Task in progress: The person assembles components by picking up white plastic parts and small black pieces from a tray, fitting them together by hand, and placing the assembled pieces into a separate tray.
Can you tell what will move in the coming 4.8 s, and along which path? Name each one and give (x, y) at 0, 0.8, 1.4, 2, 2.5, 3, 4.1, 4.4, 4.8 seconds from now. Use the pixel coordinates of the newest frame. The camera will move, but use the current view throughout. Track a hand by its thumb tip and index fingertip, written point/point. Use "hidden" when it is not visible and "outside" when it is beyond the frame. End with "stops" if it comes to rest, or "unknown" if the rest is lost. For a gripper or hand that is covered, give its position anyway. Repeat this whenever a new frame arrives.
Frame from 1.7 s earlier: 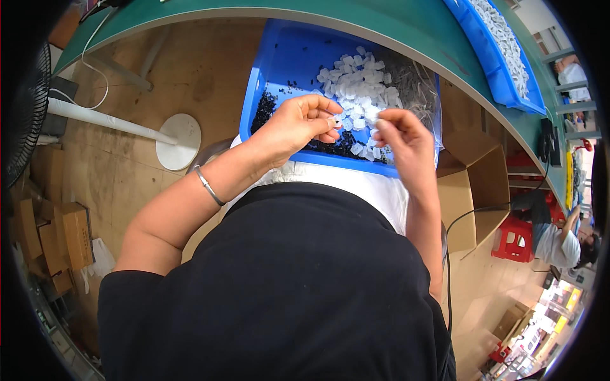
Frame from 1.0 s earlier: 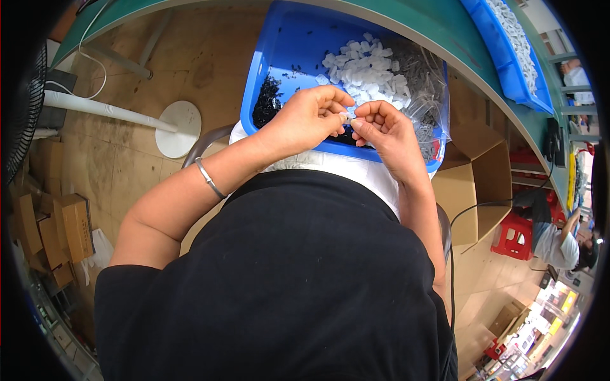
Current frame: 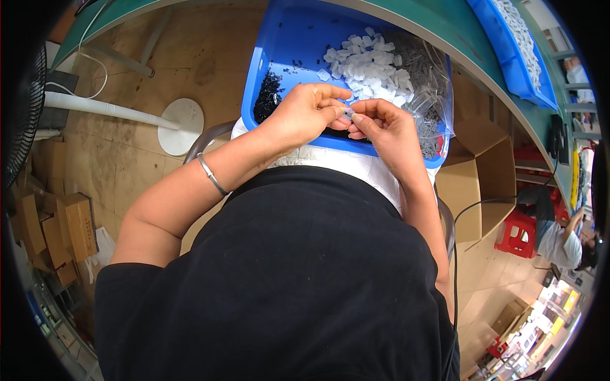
white plastic part: hidden hidden hidden (338, 93) (341, 100) (345, 101) (349, 102) (347, 101) (344, 99)
left hand: (344, 108)/(349, 97) (323, 85)/(329, 74) (322, 87)/(322, 78) (336, 93)/(341, 87) (342, 105)/(346, 95) (340, 100)/(345, 93) (349, 102)/(350, 91) (346, 95)/(349, 92) (341, 95)/(341, 98)
right hand: (356, 116)/(352, 111) (542, 50)/(542, 43) (347, 131)/(344, 128) (352, 109)/(353, 105) (360, 102)/(357, 101) (356, 100)/(352, 102) (383, 94)/(374, 89) (427, 128)/(428, 122) (426, 125)/(429, 122)

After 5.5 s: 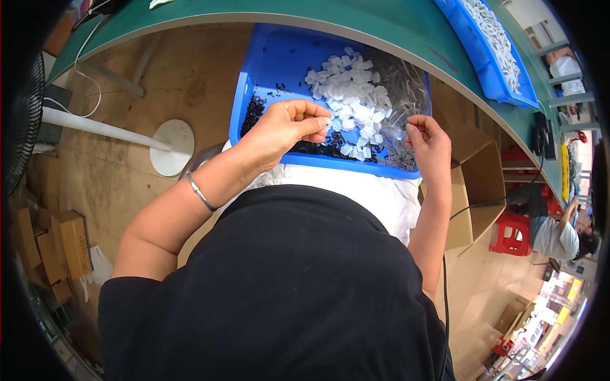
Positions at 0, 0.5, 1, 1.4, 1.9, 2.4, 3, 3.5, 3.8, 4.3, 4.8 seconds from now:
white plastic part: (329, 121) (334, 127) (336, 136) (334, 135) (335, 132) (516, 54) hidden hidden hidden hidden hidden
left hand: (326, 121)/(328, 118) (334, 126)/(334, 119) (330, 132)/(338, 123) (332, 133)/(336, 121) (331, 129)/(334, 119) (310, 105)/(313, 87) (321, 132)/(327, 122) (321, 119)/(320, 111) (318, 127)/(322, 113) (322, 126)/(328, 116) (325, 126)/(331, 120)
right hand: (410, 129)/(410, 126) (352, 132)/(350, 124) (345, 138)/(345, 127) (340, 137)/(340, 130) (344, 134)/(339, 128) (516, 62)/(515, 56) (334, 151)/(335, 144) (337, 142)/(338, 137) (332, 149)/(334, 145) (336, 136)/(335, 135) (332, 126)/(332, 127)

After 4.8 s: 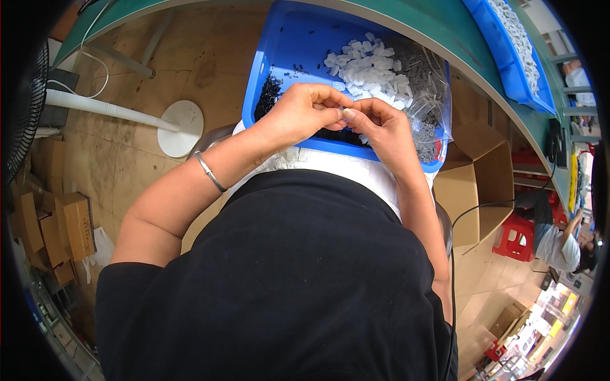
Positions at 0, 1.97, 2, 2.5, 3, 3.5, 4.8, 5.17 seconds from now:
white plastic part: (343, 111) hidden hidden (335, 99) (343, 108) (345, 114) (345, 124) (342, 117)
small black piece: hidden hidden hidden hidden (344, 109) (346, 114) (345, 124) (345, 121)
left hand: (343, 111)/(350, 105) (341, 112)/(345, 104) (340, 110)/(345, 102) (340, 100)/(342, 89) (350, 112)/(349, 105) (348, 116)/(351, 108) (341, 124)/(350, 115) (340, 122)/(348, 108)
right hand: (350, 112)/(350, 113) (359, 125)/(350, 116) (360, 126)/(350, 117) (396, 110)/(392, 95) (417, 128)/(421, 123) (432, 117)/(430, 114) (352, 122)/(352, 120) (351, 120)/(350, 115)

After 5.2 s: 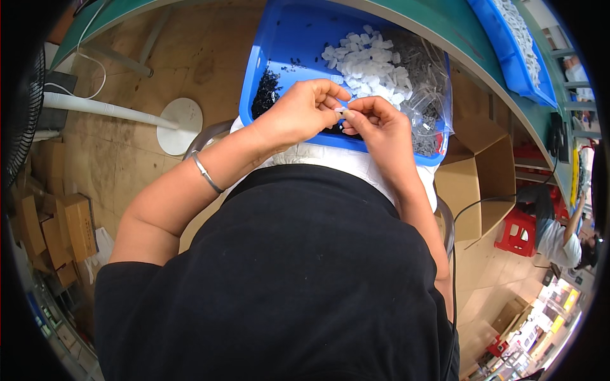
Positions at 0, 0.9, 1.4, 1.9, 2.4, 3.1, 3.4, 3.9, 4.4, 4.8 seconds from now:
white plastic part: (341, 110) (343, 107) (348, 111) (349, 109) (348, 107) (365, 99) (553, 45) hidden hidden hidden
left hand: (340, 116)/(347, 102) (343, 110)/(347, 103) (349, 109)/(348, 98) (349, 109)/(351, 96) (348, 107)/(350, 91) (348, 97)/(346, 82) (325, 81)/(328, 68) (331, 87)/(336, 79) (330, 87)/(331, 88) (334, 97)/(337, 93)
right hand: (351, 114)/(350, 109) (365, 107)/(361, 105) (362, 105)/(357, 107) (361, 102)/(358, 105) (356, 103)/(356, 105) (386, 94)/(380, 92) (549, 50)/(550, 48) (348, 120)/(345, 113) (344, 118)/(342, 115) (351, 109)/(347, 101)

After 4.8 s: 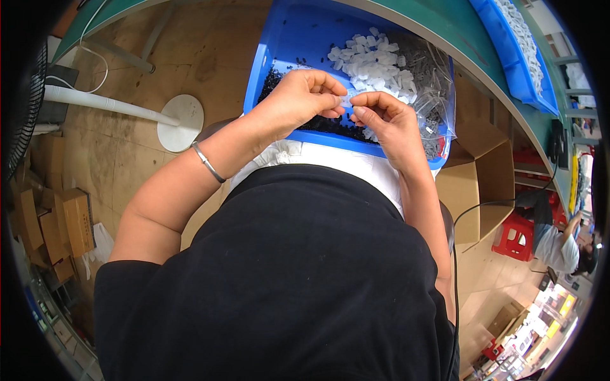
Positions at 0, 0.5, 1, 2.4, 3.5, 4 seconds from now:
white plastic part: (345, 101) (347, 105) (352, 112) (352, 112) (353, 117) (359, 114)
left hand: (339, 98)/(342, 94) (343, 102)/(345, 97) (356, 112)/(351, 103) (351, 115)/(357, 105) (349, 116)/(355, 103) (350, 103)/(353, 93)
right hand: (356, 110)/(352, 103) (355, 109)/(360, 103) (362, 112)/(359, 105) (365, 118)/(362, 112) (357, 119)/(361, 112) (377, 111)/(373, 104)

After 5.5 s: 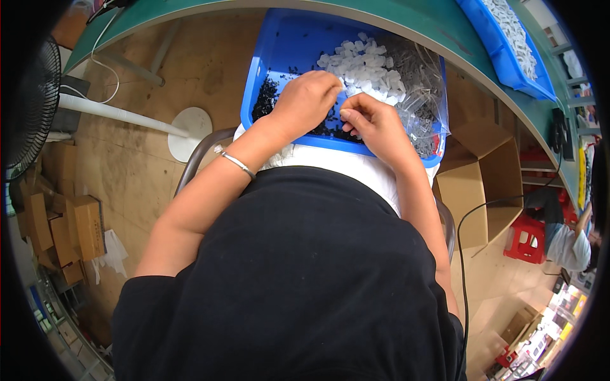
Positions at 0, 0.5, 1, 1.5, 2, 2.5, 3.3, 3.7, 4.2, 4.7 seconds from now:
white plastic part: (341, 85) (340, 96) (351, 103) (353, 101) (358, 111) (360, 110) (361, 111) (359, 112) (360, 119) (359, 120)
left hand: (336, 95)/(338, 89) (336, 89)/(340, 91) (345, 98)/(351, 96) (348, 101)/(354, 92) (357, 114)/(361, 99) (357, 109)/(361, 105) (357, 113)/(363, 105) (357, 112)/(361, 103) (354, 119)/(363, 108) (356, 118)/(360, 106)
right hand: (345, 113)/(343, 114) (359, 103)/(353, 99) (361, 105)/(359, 99) (358, 109)/(365, 96) (369, 111)/(369, 97) (416, 126)/(418, 121) (378, 113)/(372, 107) (368, 117)/(369, 114) (367, 122)/(370, 117) (363, 121)/(365, 117)

